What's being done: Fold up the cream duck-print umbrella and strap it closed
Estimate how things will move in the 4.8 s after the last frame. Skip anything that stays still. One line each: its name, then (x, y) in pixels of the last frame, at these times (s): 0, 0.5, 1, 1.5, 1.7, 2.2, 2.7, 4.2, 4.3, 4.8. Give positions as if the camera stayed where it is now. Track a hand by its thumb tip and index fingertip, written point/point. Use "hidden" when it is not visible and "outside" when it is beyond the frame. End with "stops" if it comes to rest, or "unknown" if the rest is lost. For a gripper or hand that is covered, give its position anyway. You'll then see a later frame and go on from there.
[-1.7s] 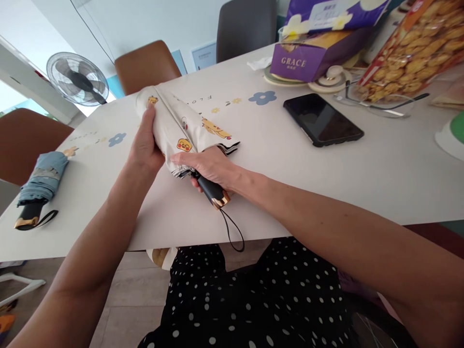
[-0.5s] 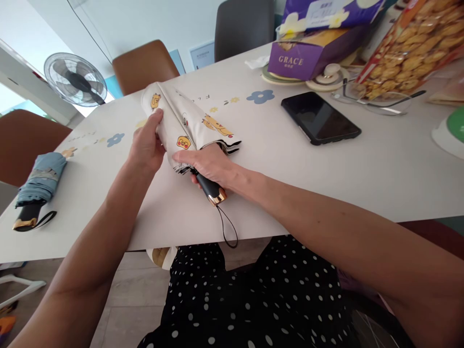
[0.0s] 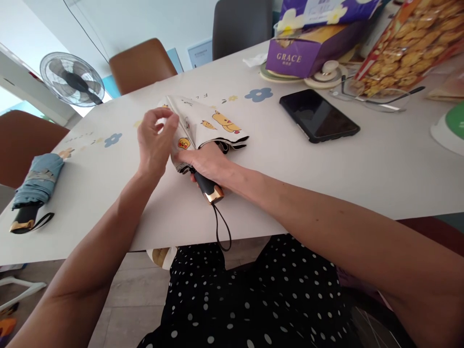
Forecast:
left hand: (176, 119)/(174, 117) (192, 134)/(190, 131) (193, 135)/(191, 135) (193, 135)/(192, 132) (194, 136)/(193, 133) (193, 135)/(192, 136) (192, 134)/(193, 134) (189, 134)/(194, 134) stops

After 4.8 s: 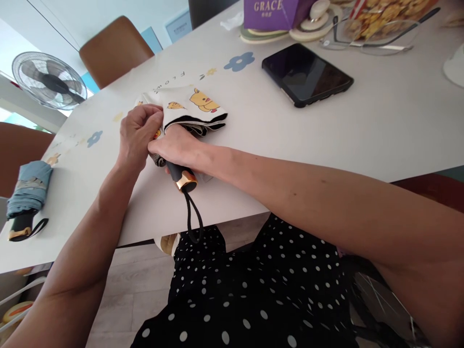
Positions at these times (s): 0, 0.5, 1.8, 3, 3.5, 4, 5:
cream duck-print umbrella: (171, 120) (171, 120) (171, 119) (170, 117) (171, 119) (166, 123) (138, 116)

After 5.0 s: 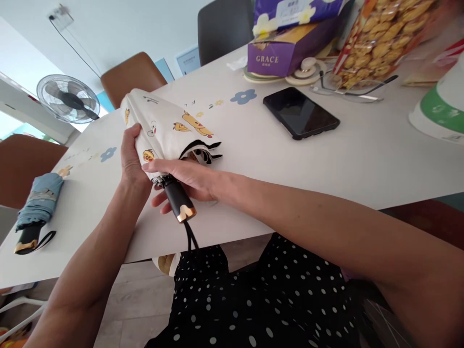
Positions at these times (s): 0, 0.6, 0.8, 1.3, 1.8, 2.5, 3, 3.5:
cream duck-print umbrella: (161, 143) (180, 131) (179, 139) (180, 143) (182, 141) (188, 129) (186, 133) (171, 136)
right hand: (140, 172)/(150, 176) (160, 163)/(167, 162) (165, 173)/(172, 171) (166, 178)/(167, 169) (167, 169)/(175, 171) (166, 131)/(179, 150) (176, 157)/(178, 154) (178, 170)/(178, 165)

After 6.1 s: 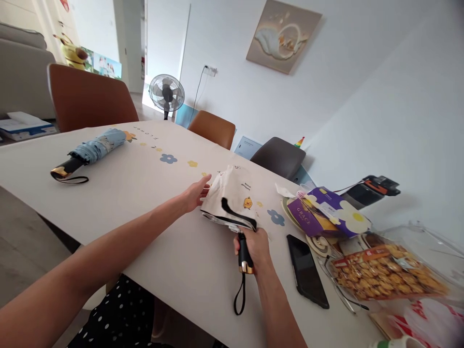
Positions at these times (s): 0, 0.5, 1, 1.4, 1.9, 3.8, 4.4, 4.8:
cream duck-print umbrella: (233, 206) (240, 199) (232, 206) (233, 199) (251, 194) (260, 209) (253, 212) (242, 202)
left hand: (212, 174)/(212, 187) (207, 170)/(209, 182) (202, 164)/(206, 177) (200, 163)/(205, 175) (202, 163)/(207, 173) (227, 195)/(234, 185) (222, 185)/(220, 172) unknown
right hand: (238, 224)/(238, 234) (245, 227)/(245, 218) (234, 226)/(233, 232) (245, 222)/(245, 206) (280, 215)/(270, 214) (322, 233)/(301, 232) (290, 236)/(284, 234) (260, 237)/(253, 225)

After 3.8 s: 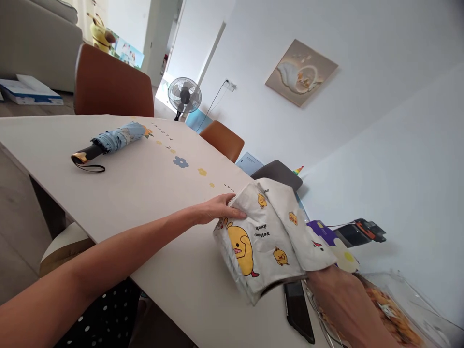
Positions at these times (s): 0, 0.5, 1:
cream duck-print umbrella: (272, 237) (262, 237) (251, 224)
left hand: (246, 219)/(250, 207) (239, 205)/(238, 191) unknown
right hand: (327, 272)/(307, 267) (293, 267)/(286, 263) (265, 263)/(258, 249)

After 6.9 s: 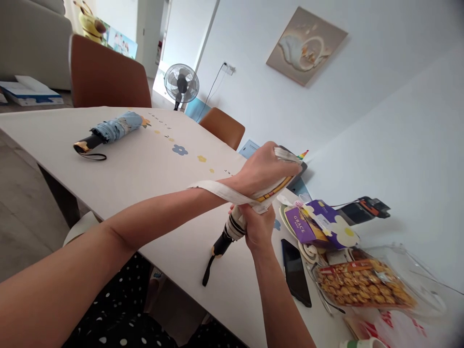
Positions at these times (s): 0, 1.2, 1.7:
cream duck-print umbrella: (252, 203) (243, 241) (232, 220)
left hand: (298, 171)/(283, 161) (288, 176)/(283, 194) (257, 183)/(248, 187)
right hand: (239, 202)/(244, 198) (239, 233)/(236, 229) (227, 215)/(222, 218)

